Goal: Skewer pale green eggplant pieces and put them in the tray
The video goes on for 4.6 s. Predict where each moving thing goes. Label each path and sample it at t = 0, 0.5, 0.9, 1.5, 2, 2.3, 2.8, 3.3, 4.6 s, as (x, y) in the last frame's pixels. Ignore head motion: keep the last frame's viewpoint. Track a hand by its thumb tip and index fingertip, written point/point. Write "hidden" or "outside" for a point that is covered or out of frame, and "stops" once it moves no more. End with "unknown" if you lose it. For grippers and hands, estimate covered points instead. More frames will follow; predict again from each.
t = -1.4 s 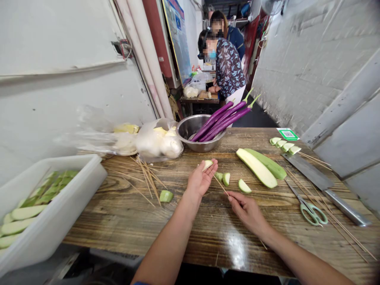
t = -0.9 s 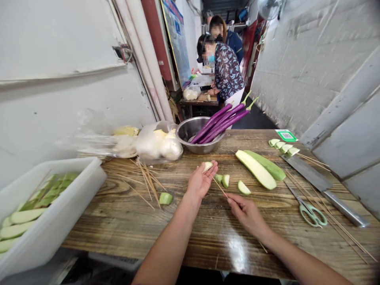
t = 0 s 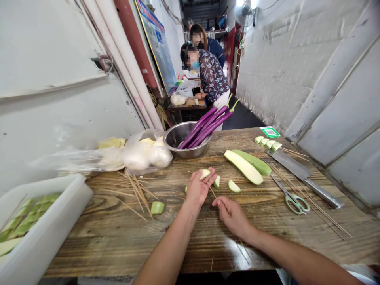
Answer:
bamboo skewer: (224, 214) (224, 217) (225, 214) (225, 213) (225, 214) (224, 215) (225, 207) (224, 206) (239, 198)
pale green eggplant piece: (205, 173) (209, 176) (207, 176) (206, 175) (209, 178) (210, 179) (216, 183) (214, 182) (228, 179)
left hand: (204, 171)/(202, 172) (208, 172)/(206, 175) (204, 172)/(204, 172) (205, 174)/(204, 174) (208, 175)/(205, 177) (209, 175)/(206, 178) (216, 180)/(213, 182) (215, 180)/(212, 182) (203, 171)/(202, 170)
right hand: (218, 201)/(213, 208) (217, 201)/(214, 209) (218, 200)/(212, 206) (217, 200)/(211, 205) (217, 200)/(211, 204) (217, 200)/(211, 204) (219, 195)/(217, 203) (219, 196)/(217, 206) (230, 185)/(227, 192)

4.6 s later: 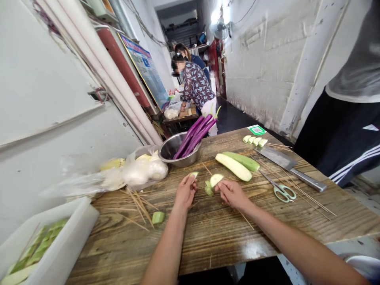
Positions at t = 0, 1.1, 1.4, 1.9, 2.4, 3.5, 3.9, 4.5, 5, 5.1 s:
bamboo skewer: (227, 195) (220, 212) (221, 211) (220, 211) (219, 212) (219, 213) (218, 209) (214, 197) stops
pale green eggplant piece: (216, 180) (206, 196) (206, 197) (207, 197) (208, 195) (210, 192) (210, 191) (206, 182) stops
pale green eggplant piece: (194, 175) (191, 178) (192, 179) (194, 179) (197, 178) (206, 181) (208, 184) (203, 174) stops
left hand: (195, 176)/(195, 175) (190, 177)/(190, 177) (190, 176)/(191, 177) (192, 177)/(192, 177) (196, 177)/(196, 177) (204, 180)/(205, 180) (207, 181)/(210, 182) (201, 177)/(208, 174) (206, 178)/(210, 177) (207, 179)/(210, 177)
right hand: (218, 184)/(217, 192) (209, 200)/(208, 209) (209, 200)/(209, 209) (209, 201)/(209, 210) (210, 200)/(210, 209) (212, 199)/(209, 207) (212, 196)/(209, 204) (211, 194)/(207, 201) (212, 196)/(211, 204) (212, 195)/(212, 204)

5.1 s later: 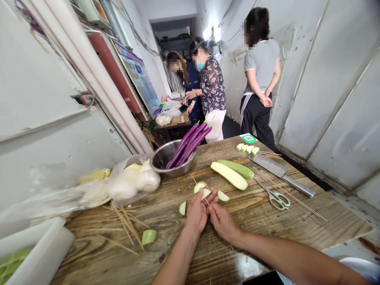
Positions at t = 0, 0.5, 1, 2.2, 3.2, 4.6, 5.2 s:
bamboo skewer: (212, 211) (215, 211) (212, 216) (239, 178) (220, 201) (222, 199) (217, 204)
pale green eggplant piece: (205, 193) (212, 197) (204, 204) (238, 168) (214, 191) (215, 187) (210, 195)
pale green eggplant piece: (200, 187) (202, 184) (195, 191) (237, 160) (208, 183) (209, 180) (205, 189)
left hand: (204, 190)/(207, 188) (210, 193)/(215, 193) (193, 186)/(196, 185) (228, 201)/(227, 199) (185, 184)/(189, 183) (190, 185)/(191, 189) (186, 184)/(190, 185)
right hand: (209, 207)/(209, 217) (212, 204)/(212, 214) (207, 211)/(207, 221) (238, 174)/(234, 180) (216, 196)/(216, 205) (215, 194)/(217, 201) (212, 203)/(214, 210)

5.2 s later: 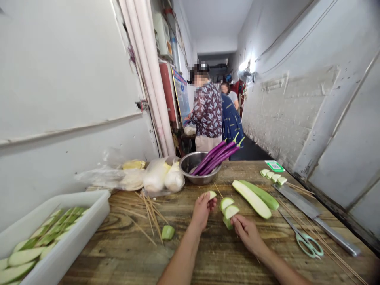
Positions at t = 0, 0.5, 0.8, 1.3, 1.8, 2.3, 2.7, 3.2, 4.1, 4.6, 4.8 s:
bamboo skewer: (237, 222) (233, 240) (234, 241) (233, 241) (234, 242) (234, 242) (234, 243) (232, 240) (236, 228) (255, 206) (256, 207)
pale green eggplant piece: (232, 211) (224, 225) (224, 226) (224, 226) (224, 226) (225, 226) (224, 226) (225, 226) (231, 214) (254, 197) (254, 197)
pale green eggplant piece: (227, 203) (218, 218) (219, 217) (218, 217) (219, 217) (219, 217) (219, 217) (220, 217) (227, 205) (252, 189) (251, 189)
pale green eggplant piece: (212, 195) (204, 195) (204, 196) (205, 197) (206, 197) (209, 197) (211, 199) (213, 200) (223, 197) (250, 181) (250, 181)
left hand: (210, 193)/(213, 195) (202, 192)/(205, 190) (202, 192)/(206, 192) (203, 192)/(207, 193) (205, 193)/(208, 193) (208, 194)/(211, 194) (210, 195)/(214, 195) (212, 197)/(216, 197) (211, 194)/(213, 193) (227, 225)/(233, 218) (238, 228)/(242, 223)
right hand: (233, 219)/(233, 229) (227, 234)/(226, 244) (228, 234)/(226, 244) (227, 233)/(226, 244) (227, 233)/(226, 245) (227, 234)/(226, 245) (227, 234)/(226, 245) (227, 234)/(225, 244) (235, 220)/(232, 228) (254, 202)/(250, 208) (253, 202)/(249, 207)

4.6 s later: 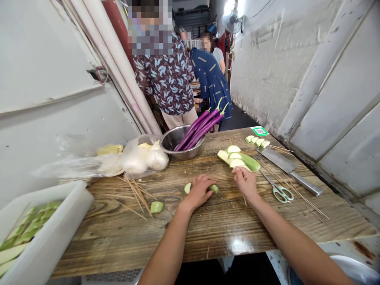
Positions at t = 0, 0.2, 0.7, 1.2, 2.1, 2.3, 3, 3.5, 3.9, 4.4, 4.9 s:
bamboo skewer: (238, 172) (238, 173) (236, 175) (237, 174) (237, 174) (236, 173) (231, 178) (234, 176) (233, 175) (236, 175) (222, 199)
pale green eggplant piece: (237, 164) (237, 164) (234, 165) (235, 164) (235, 164) (234, 165) (227, 168) (230, 167) (231, 167) (233, 165) (212, 189)
pale green eggplant piece: (235, 156) (235, 156) (232, 158) (233, 157) (234, 157) (232, 158) (224, 162) (227, 161) (228, 160) (232, 158) (206, 183)
pale green eggplant piece: (233, 149) (233, 149) (230, 151) (231, 150) (233, 150) (231, 152) (223, 156) (226, 154) (227, 154) (229, 152) (200, 178)
pale green eggplant piece: (214, 188) (214, 188) (214, 188) (214, 188) (214, 188) (214, 188) (214, 188) (214, 188) (214, 188) (221, 181) (187, 164)
pale green eggplant piece: (159, 207) (159, 207) (159, 207) (159, 205) (181, 191) (187, 189) (214, 181) (199, 184) (189, 186) (189, 186) hidden
pale green eggplant piece: (188, 188) (188, 188) (188, 188) (188, 188) (188, 188) (188, 188) (213, 174) (200, 171) (202, 174) (202, 174) hidden
left hand: (213, 191)/(218, 185) (222, 192)/(226, 188) (192, 189)/(188, 186) (164, 203)/(154, 206) (180, 188)/(185, 177) (185, 182)/(191, 172) (214, 176)/(212, 169) (200, 178)/(204, 172) (186, 178)/(186, 170) (224, 184)/(222, 181) (187, 166)/(189, 166)
right hand: (237, 168)/(233, 174) (235, 168)/(233, 174) (233, 170)/(230, 175) (235, 169)/(232, 174) (235, 169)/(230, 174) (234, 170)/(229, 175) (227, 173)/(224, 179) (229, 172)/(226, 177) (230, 171)/(227, 177) (233, 169)/(230, 175) (217, 197)/(215, 203)

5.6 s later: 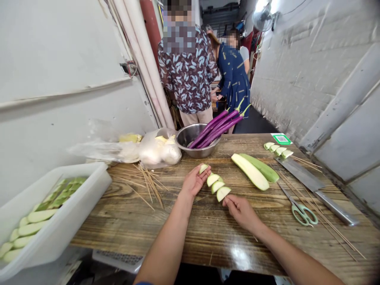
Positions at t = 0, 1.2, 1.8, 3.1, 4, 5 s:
bamboo skewer: (232, 206) (231, 206) (232, 207) (230, 210) (223, 190) (23, 199)
pale green eggplant piece: (223, 193) (223, 194) (223, 194) (223, 196) (219, 182) (22, 197)
pale green eggplant piece: (217, 186) (217, 186) (218, 187) (218, 189) (214, 175) (28, 187)
pale green eggplant piece: (213, 179) (212, 180) (213, 181) (215, 182) (211, 169) (33, 177)
pale green eggplant piece: (204, 168) hidden (204, 170) (211, 173) (207, 164) (37, 169)
right hand: (226, 200)/(225, 209) (226, 201)/(224, 209) (227, 202)/(224, 210) (224, 203)/(223, 213) (223, 193)/(224, 200) (231, 191)/(230, 189)

